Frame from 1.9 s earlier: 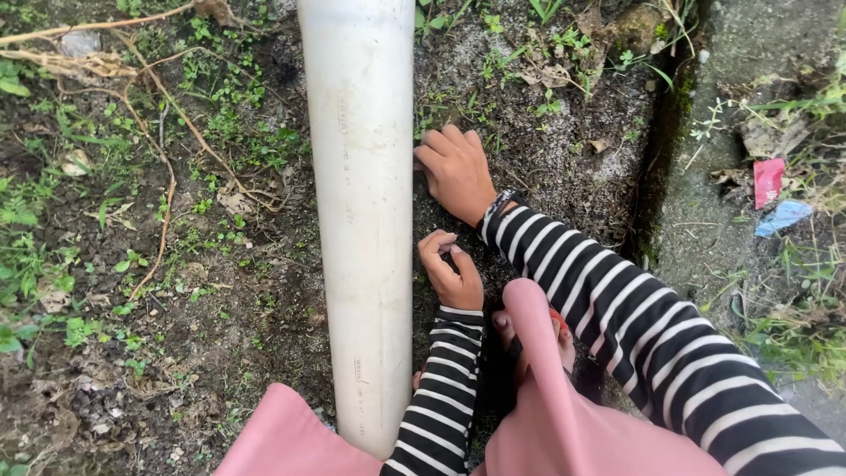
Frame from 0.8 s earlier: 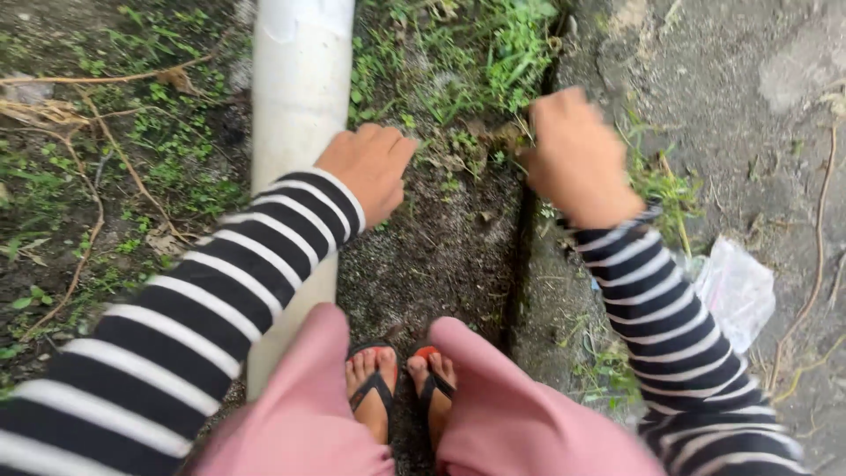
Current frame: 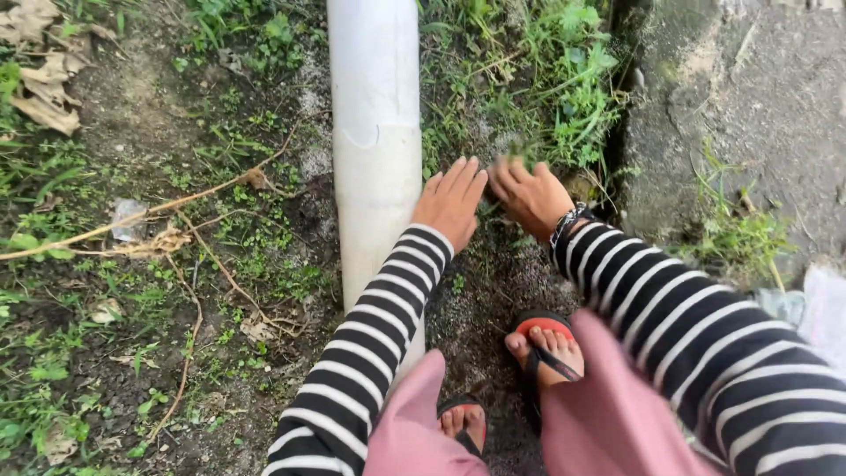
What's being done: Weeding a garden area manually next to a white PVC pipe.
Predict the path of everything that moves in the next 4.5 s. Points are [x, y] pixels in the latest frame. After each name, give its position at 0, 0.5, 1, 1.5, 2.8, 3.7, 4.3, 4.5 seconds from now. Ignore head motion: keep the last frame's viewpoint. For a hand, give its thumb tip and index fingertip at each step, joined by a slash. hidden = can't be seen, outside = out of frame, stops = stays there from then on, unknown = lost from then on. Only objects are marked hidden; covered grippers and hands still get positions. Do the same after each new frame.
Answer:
left hand: [472, 215]/[482, 172] [465, 234]/[481, 195] [467, 229]/[485, 190] [464, 230]/[484, 198] [455, 233]/[472, 199] [435, 216]/[445, 183] [426, 211]/[433, 177] [426, 212]/[432, 179]
right hand: [511, 209]/[494, 176] [541, 208]/[538, 199] [561, 137]/[583, 96] [570, 225]/[553, 206] [545, 114]/[552, 107] [441, 177]/[425, 155] [433, 208]/[436, 151] [433, 183]/[426, 168]

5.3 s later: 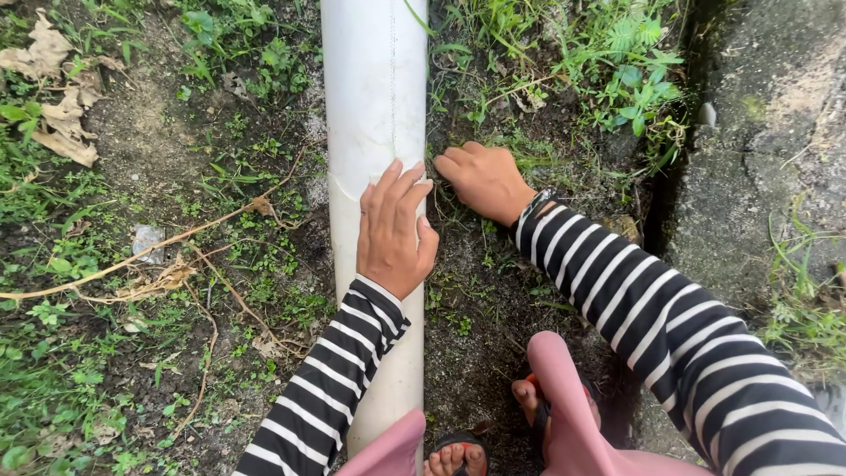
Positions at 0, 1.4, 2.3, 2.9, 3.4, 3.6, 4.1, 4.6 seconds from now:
large leafy weed clump: [624, 73] [624, 73] [615, 185] outside outside stops
left hand: [419, 220]/[424, 183] [446, 230]/[449, 176] [443, 226]/[450, 185] [620, 277]/[643, 233] [675, 331]/[693, 284] [634, 318]/[641, 275] [584, 306]/[585, 274] [606, 313]/[586, 288]
right hand: [453, 180]/[442, 164] [521, 201]/[542, 176] [607, 183]/[618, 196] outside/[816, 222] [837, 369]/outside [732, 331]/[751, 281] [639, 166]/[649, 164] outside

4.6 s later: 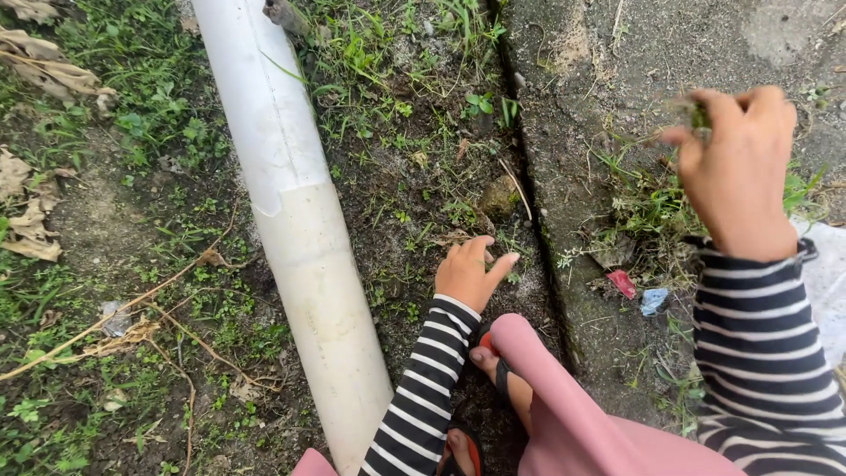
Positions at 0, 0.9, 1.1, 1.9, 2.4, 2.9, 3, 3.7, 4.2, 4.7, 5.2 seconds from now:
small weed sprig: hidden [486, 233] [556, 164] hidden hidden hidden hidden hidden hidden hidden hidden
small bunch of weeds and dry leaf: hidden hidden hidden [451, 229] [645, 115] [659, 116] [659, 116] [659, 116] [659, 116] [659, 116] hidden
left hand: [508, 253]/[490, 241] [480, 235]/[481, 232] [476, 224]/[469, 202] [424, 240]/[415, 222] [427, 241]/[416, 222] [417, 241]/[416, 239] [418, 242]/[419, 239] [431, 234]/[423, 217] [426, 243]/[418, 226] [441, 240]/[430, 214] [401, 257]/[374, 241]
right hand: [665, 128]/[689, 100] [497, 239]/[486, 235] [621, 168]/[600, 146] [484, 232]/[467, 220] [636, 158]/[706, 107] [436, 234]/[425, 225] [443, 229]/[430, 221] [485, 211]/[460, 163] [492, 174]/[476, 169] [477, 231]/[446, 205] [396, 196]/[390, 201]

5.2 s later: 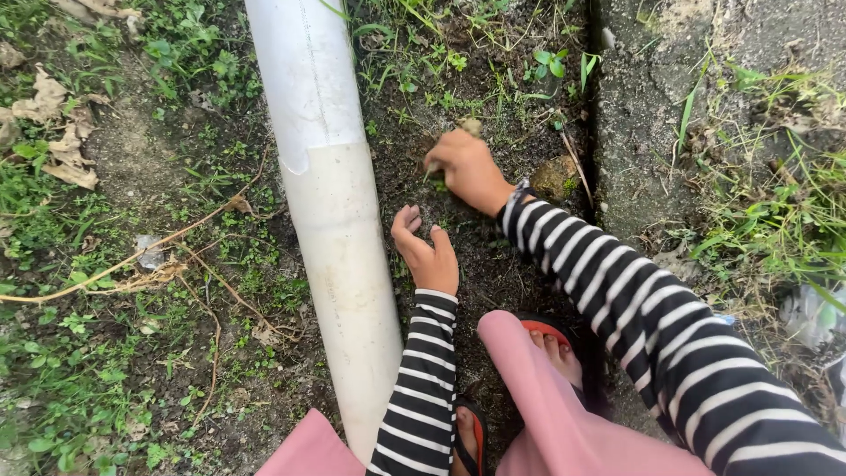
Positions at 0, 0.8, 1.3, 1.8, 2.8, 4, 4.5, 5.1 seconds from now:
grass tuft with muddy roots: hidden hidden [506, 112] [844, 14] stops
left hand: [436, 230]/[409, 208] [459, 210]/[439, 184] [474, 200]/[455, 172] [530, 187]/[520, 139] [524, 198]/[513, 162] [501, 200]/[487, 167] [508, 179]/[497, 141] [501, 153]/[489, 118]
right hand: [440, 161]/[431, 166] [517, 93]/[524, 91] [533, 106]/[536, 112] [663, 131]/[728, 47] outside [660, 116]/[725, 51] [559, 2]/outside [537, 8]/[534, 11]

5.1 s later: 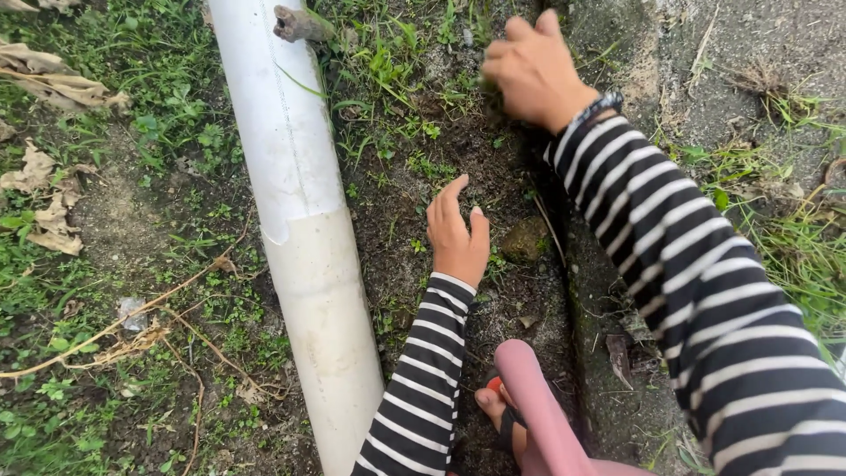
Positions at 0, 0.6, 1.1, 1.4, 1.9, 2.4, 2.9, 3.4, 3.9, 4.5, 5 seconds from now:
left hand: [478, 213]/[465, 180] [506, 252]/[496, 218] [488, 233]/[477, 198] [490, 216]/[479, 188] [468, 251]/[454, 221] [459, 291]/[453, 273] [466, 297]/[462, 276] [455, 306]/[449, 285] [464, 301]/[458, 280] [461, 307]/[454, 284] [454, 305]/[448, 283]
right hand: [505, 80]/[503, 82] [757, 208]/[781, 199] [501, 111]/[502, 81] [507, 108]/[502, 108] [732, 200]/[819, 158] [485, 270]/[474, 250] [632, 222]/[648, 202] [504, 280]/[492, 269] [602, 243]/[642, 209] [510, 275]/[495, 273] [522, 292]/[505, 263]

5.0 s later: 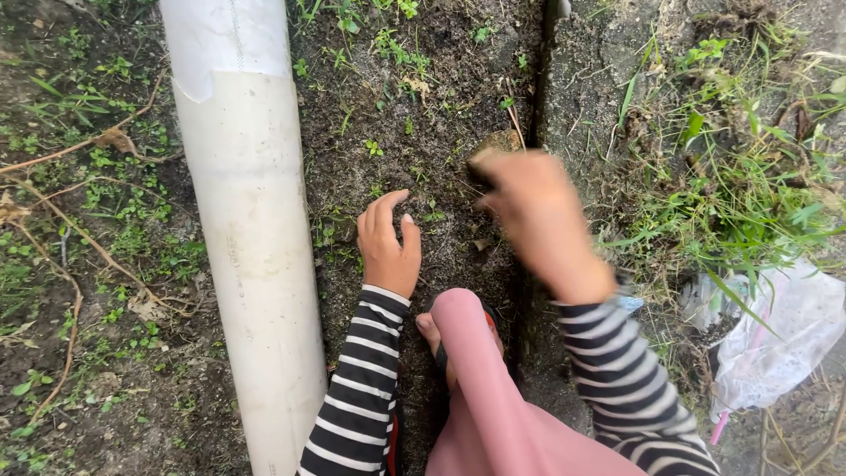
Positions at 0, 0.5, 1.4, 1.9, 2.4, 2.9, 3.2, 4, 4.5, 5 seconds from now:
small bunch of green seedlings: hidden [394, 50] [394, 50] [379, 71] [352, 120] [328, 124] [373, 65] hidden hidden hidden
left hand: [408, 218]/[403, 194] [363, 225]/[347, 202] [393, 207]/[378, 178] [403, 182]/[387, 152] [363, 195]/[349, 169] [353, 196]/[338, 171] [358, 187]/[344, 162] [374, 126]/[370, 81] [343, 34]/[333, 1] [331, 4]/outside
right hand: [488, 199]/[478, 158] [436, 207]/[426, 201] [578, 116]/[562, 79] [404, 75]/[392, 60] [385, 152]/[358, 119] [349, 125]/[330, 96] [412, 67]/[400, 63] [421, 103]/[410, 86] [395, 109]/[400, 104] outside

